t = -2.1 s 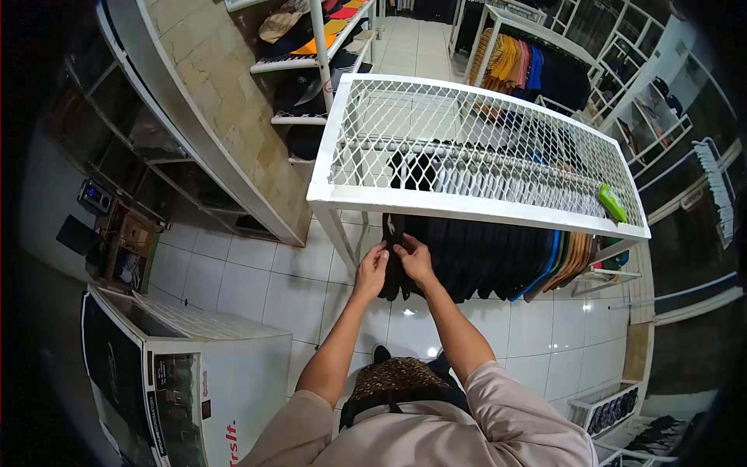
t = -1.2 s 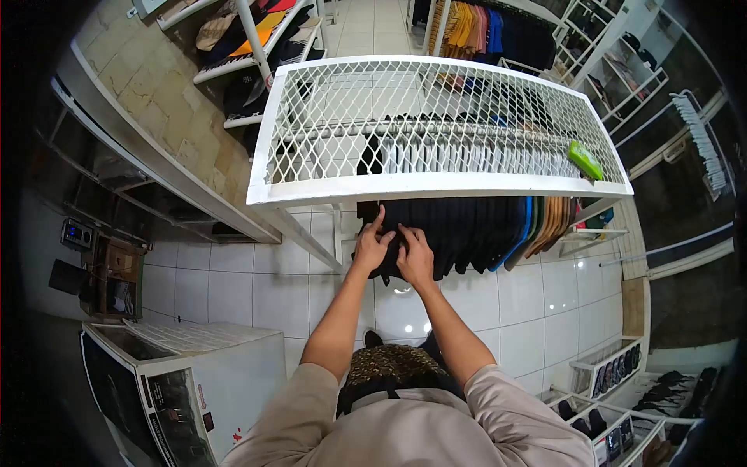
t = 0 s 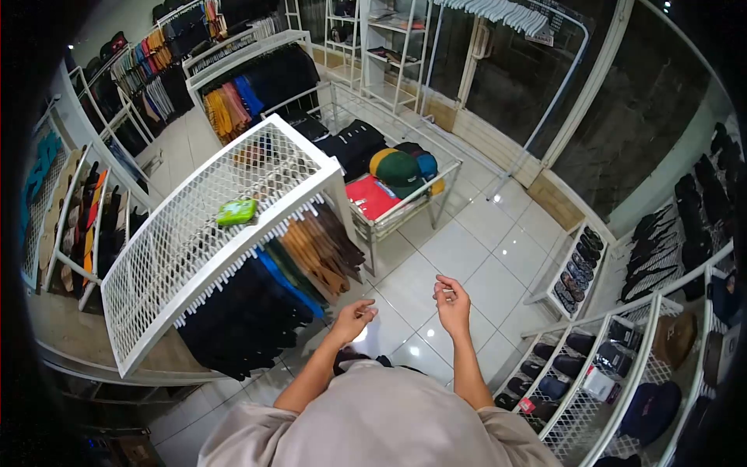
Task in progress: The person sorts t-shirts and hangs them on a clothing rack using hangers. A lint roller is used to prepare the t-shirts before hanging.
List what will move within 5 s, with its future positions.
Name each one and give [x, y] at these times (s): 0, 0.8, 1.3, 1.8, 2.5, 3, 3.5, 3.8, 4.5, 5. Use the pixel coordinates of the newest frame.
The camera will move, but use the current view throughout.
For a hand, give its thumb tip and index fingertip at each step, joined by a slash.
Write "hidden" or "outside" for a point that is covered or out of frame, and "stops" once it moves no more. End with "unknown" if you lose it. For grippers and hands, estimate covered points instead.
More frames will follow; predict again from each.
left hand: [375, 313]/[373, 302] [466, 183]/[464, 183] [468, 153]/[466, 155] [456, 123]/[453, 127] [397, 94]/[394, 95] [361, 103]/[366, 112] [325, 118]/[323, 124] [325, 124]/[322, 128] [325, 130]/[317, 132] [319, 120]/[318, 120]
right hand: [436, 288]/[437, 277] [512, 186]/[512, 182] [510, 149]/[507, 147] [477, 110]/[473, 110] [413, 81]/[410, 82] [349, 95]/[350, 100] [315, 120]/[320, 125] [313, 129]/[314, 131] [308, 125]/[311, 128] [305, 118]/[306, 121]

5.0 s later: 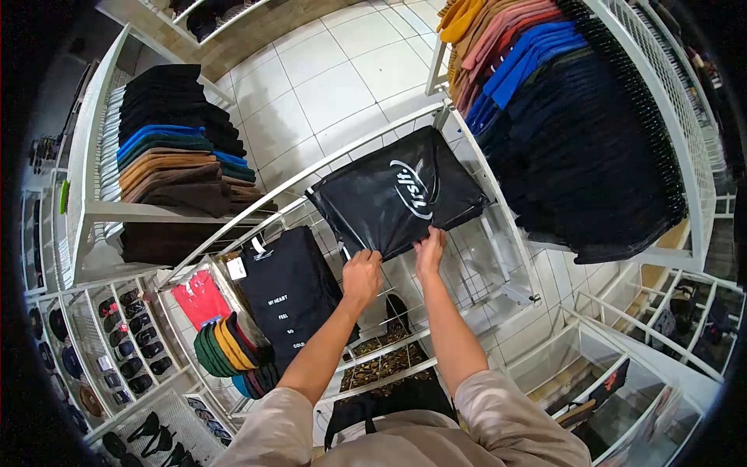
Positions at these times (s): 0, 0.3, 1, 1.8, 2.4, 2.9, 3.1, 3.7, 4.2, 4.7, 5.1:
black plastic bag with Trslt logo: [391, 193] [379, 219] [294, 305] outside [146, 430] [112, 398] [102, 377] [71, 307] [51, 219] [58, 154] [82, 98]
left hand: [377, 264]/[377, 261] [397, 286]/[393, 280] [278, 349]/[282, 338] outside [152, 441]/[151, 433] [118, 410]/[117, 403] [108, 388]/[106, 379] [72, 310]/[73, 301] [50, 225]/[53, 213] [56, 151]/[61, 141] [76, 98]/[84, 88]
right hand: [428, 225]/[428, 225] [411, 234]/[431, 225] [319, 344]/[319, 315] [192, 465]/[183, 457] [142, 416]/[135, 405] [103, 383]/[104, 376] [94, 365]/[95, 358] [66, 299]/[67, 289] [48, 213]/[50, 203] [51, 146]/[56, 135] [80, 73]/[87, 61]

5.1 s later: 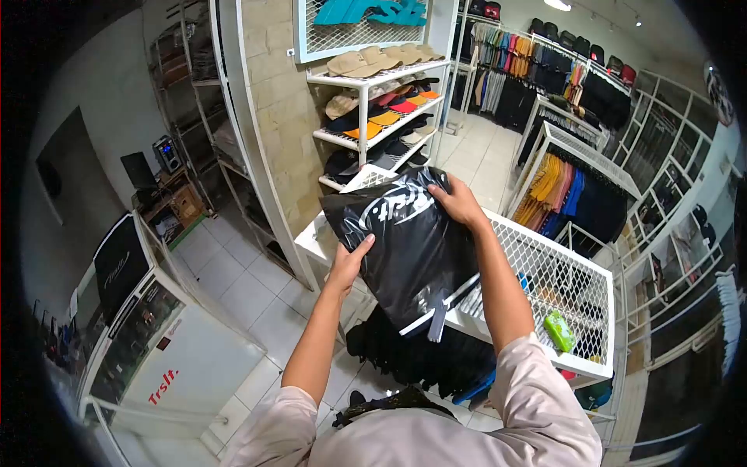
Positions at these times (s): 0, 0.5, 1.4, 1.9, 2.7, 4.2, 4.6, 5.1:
black plastic bag with Trslt logo: [403, 242] [394, 228] [447, 248] [447, 248] [406, 238] [379, 235] [351, 249] [338, 282]
green lint roller: [559, 330] [559, 330] [591, 332] [599, 337] stops
left hand: [372, 237]/[368, 226] [386, 262]/[378, 277] [557, 353]/[547, 350] [534, 344]/[529, 345] [334, 224]/[325, 222] [301, 215]/[296, 208] [271, 260]/[265, 249] [315, 340]/[309, 325]
right hand: [428, 187]/[434, 176] [416, 263]/[428, 246] [580, 341]/[595, 329] [577, 347]/[596, 337] [463, 273]/[467, 274] [426, 309]/[442, 294] [382, 303]/[395, 292] [371, 267]/[391, 233]

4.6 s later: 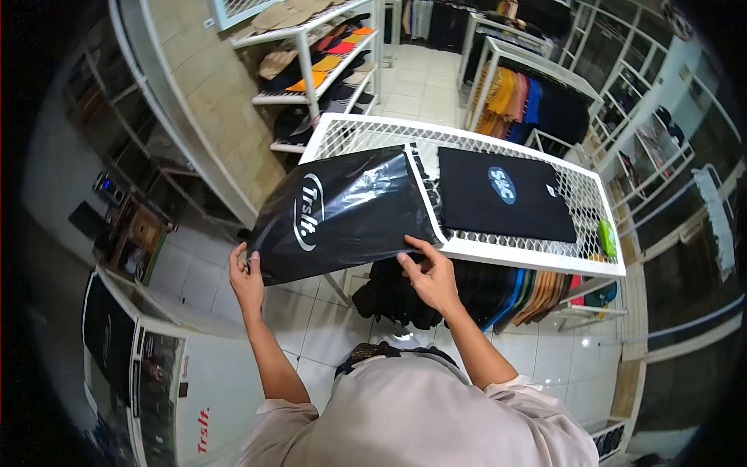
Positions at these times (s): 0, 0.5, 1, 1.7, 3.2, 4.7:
black plastic bag with Trslt logo: [344, 210] [360, 253] [348, 347] [167, 403] [124, 338] [106, 344]
left hand: [255, 253]/[245, 244] [337, 322]/[323, 308] [289, 354]/[264, 337] [177, 395]/[167, 372] [102, 358]/[102, 365] [108, 382]/[103, 382]
right hand: [399, 258]/[406, 241] [393, 225]/[405, 179] [346, 334]/[319, 324] [149, 385]/[131, 378] [98, 283]/[101, 274] [118, 327]/[113, 302]

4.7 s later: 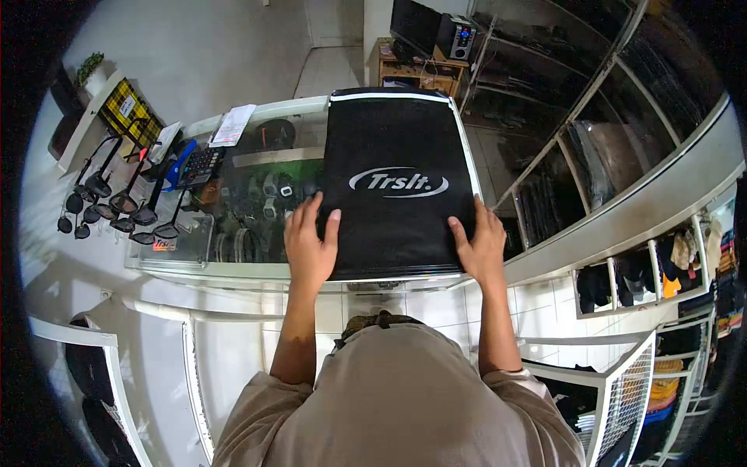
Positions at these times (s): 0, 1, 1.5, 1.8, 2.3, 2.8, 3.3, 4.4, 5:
black plastic bag with Trslt logo: [397, 187] [398, 184] [397, 185] [410, 174] stops
black t-shirt with S&C logo: [624, 449] [624, 449] [624, 449] [624, 449] [624, 449] [624, 449] [624, 449] [611, 454] [603, 452]
left hand: [337, 215]/[321, 193] [334, 227]/[324, 211] [328, 239]/[326, 228] [321, 263]/[306, 243] [386, 374]/[382, 359] [522, 406]/[523, 395] [614, 459]/[618, 454] [612, 448]/[621, 436] [634, 434]/[632, 426]
right hand: [453, 221]/[480, 197] [466, 224]/[482, 204] [463, 228]/[473, 208] [477, 254]/[494, 231] [483, 387]/[497, 370] [561, 435]/[573, 426] outside outside [626, 455]/[621, 453]

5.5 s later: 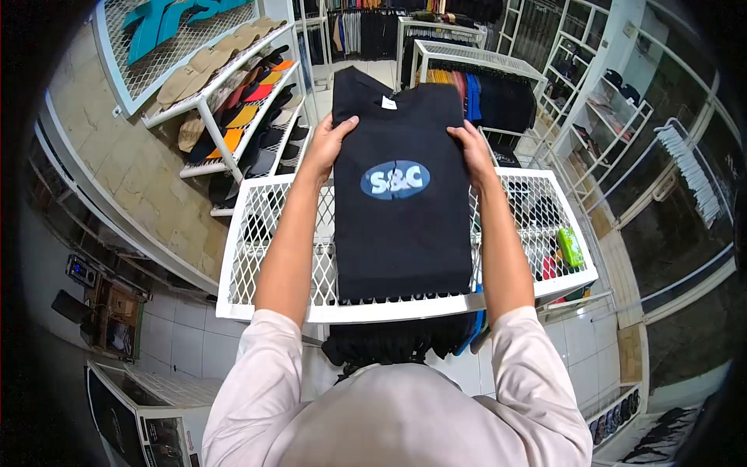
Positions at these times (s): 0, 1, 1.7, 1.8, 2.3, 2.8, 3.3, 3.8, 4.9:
black t-shirt with S&C logo: [400, 190] [395, 206] [397, 256] [395, 259] [394, 252] [405, 259] [410, 256] [389, 247] [387, 228]
left hand: [357, 118]/[358, 113] [353, 216]/[325, 194] [343, 228]/[315, 211] [350, 249]/[322, 228] [354, 280]/[336, 241] [414, 265]/[393, 238] [439, 181]/[433, 178] [364, 166]/[368, 169] [349, 173]/[339, 168]
right hand: [451, 128]/[443, 125] [446, 210]/[466, 203] [462, 221]/[471, 218] [446, 247]/[462, 235] [456, 281]/[471, 261] [456, 315]/[475, 309] [452, 315]/[468, 323] [407, 310]/[411, 295] [397, 143]/[397, 151]

